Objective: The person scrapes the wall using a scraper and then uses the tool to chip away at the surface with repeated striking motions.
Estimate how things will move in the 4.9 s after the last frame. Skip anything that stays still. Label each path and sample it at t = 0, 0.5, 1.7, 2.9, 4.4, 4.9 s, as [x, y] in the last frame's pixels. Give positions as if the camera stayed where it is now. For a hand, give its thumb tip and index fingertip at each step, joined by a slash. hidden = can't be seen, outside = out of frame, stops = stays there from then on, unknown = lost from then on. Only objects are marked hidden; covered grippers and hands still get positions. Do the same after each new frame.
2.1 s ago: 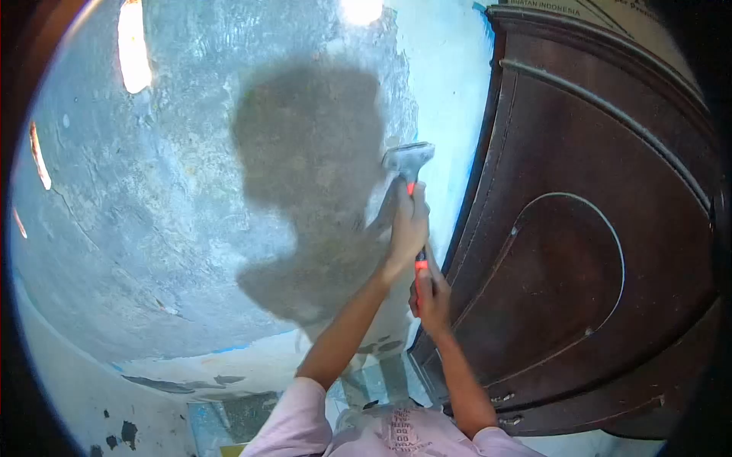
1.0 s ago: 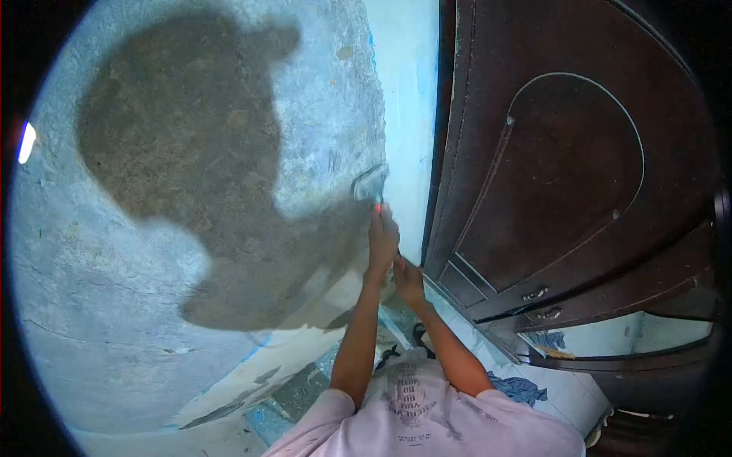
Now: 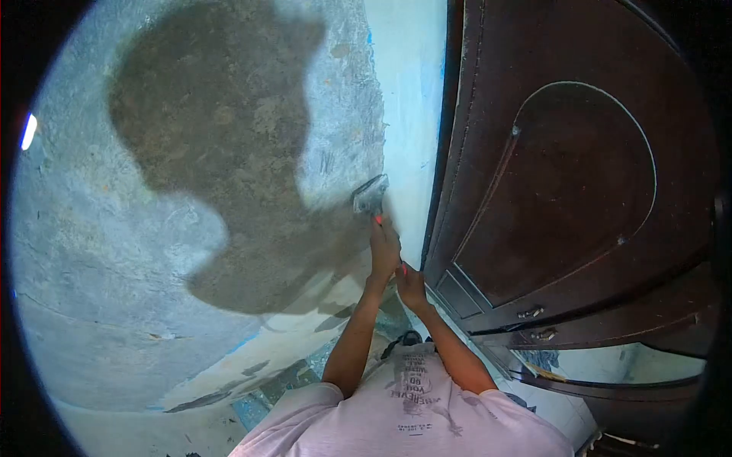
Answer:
metal scraper with red and black handle: [379, 221] [378, 230] [381, 208] [382, 202] [382, 204] [383, 190]
left hand: [385, 211]/[389, 218] [381, 221]/[386, 226] [387, 206]/[395, 214] [389, 197]/[396, 207] [389, 195]/[395, 207] [390, 185]/[399, 197]
right hand: [396, 263]/[396, 264] [390, 271]/[392, 271] [403, 257]/[400, 267] [402, 252]/[404, 263] [404, 252]/[404, 266] [408, 244]/[411, 262]

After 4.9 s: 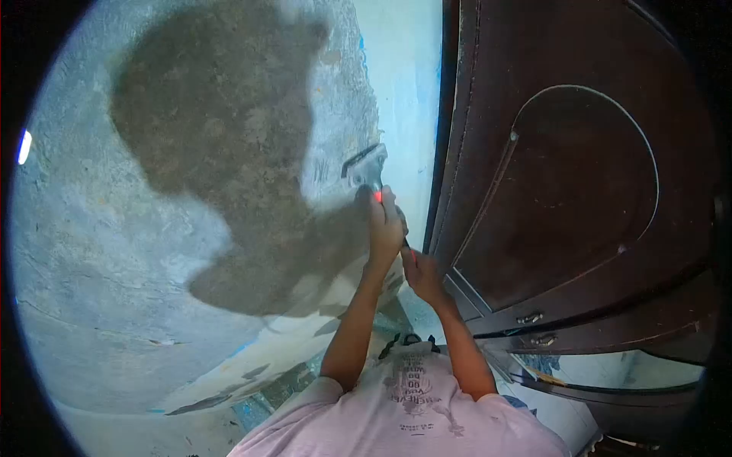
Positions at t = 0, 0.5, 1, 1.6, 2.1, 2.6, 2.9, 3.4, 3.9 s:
metal scraper with red and black handle: [379, 198] [378, 185] [377, 190] [378, 204] [381, 197] [383, 182] [382, 168] stops
left hand: [385, 192]/[395, 204] [386, 183]/[395, 196] [387, 180]/[395, 190] [382, 191]/[386, 199] [385, 184]/[394, 199] [389, 167]/[397, 179] [389, 157]/[399, 169] stops
right hand: [404, 251]/[408, 269] [405, 243]/[405, 259] [405, 242]/[408, 257] [394, 250]/[396, 261] [402, 243]/[405, 256] [410, 231]/[415, 250] [414, 223]/[419, 241] [407, 226]/[411, 246] [405, 225]/[412, 247]

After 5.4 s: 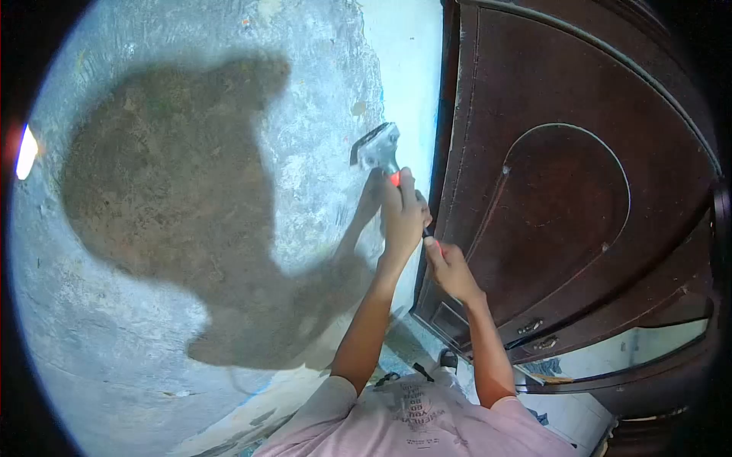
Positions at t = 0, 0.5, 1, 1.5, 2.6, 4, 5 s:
metal scraper with red and black handle: [397, 183] [394, 196] [397, 205] [396, 198] [396, 188] [402, 190] [402, 179]
left hand: [406, 174]/[412, 187] [402, 184]/[410, 195] [404, 189]/[412, 201] [404, 185]/[412, 198] [405, 182]/[412, 190] [388, 187]/[418, 207] [389, 179]/[418, 198]
right hand: [427, 244]/[433, 269] [424, 252]/[432, 279] [426, 256]/[434, 282] [425, 254]/[433, 280] [432, 249]/[432, 267] [431, 258]/[438, 234] [430, 255]/[440, 231]

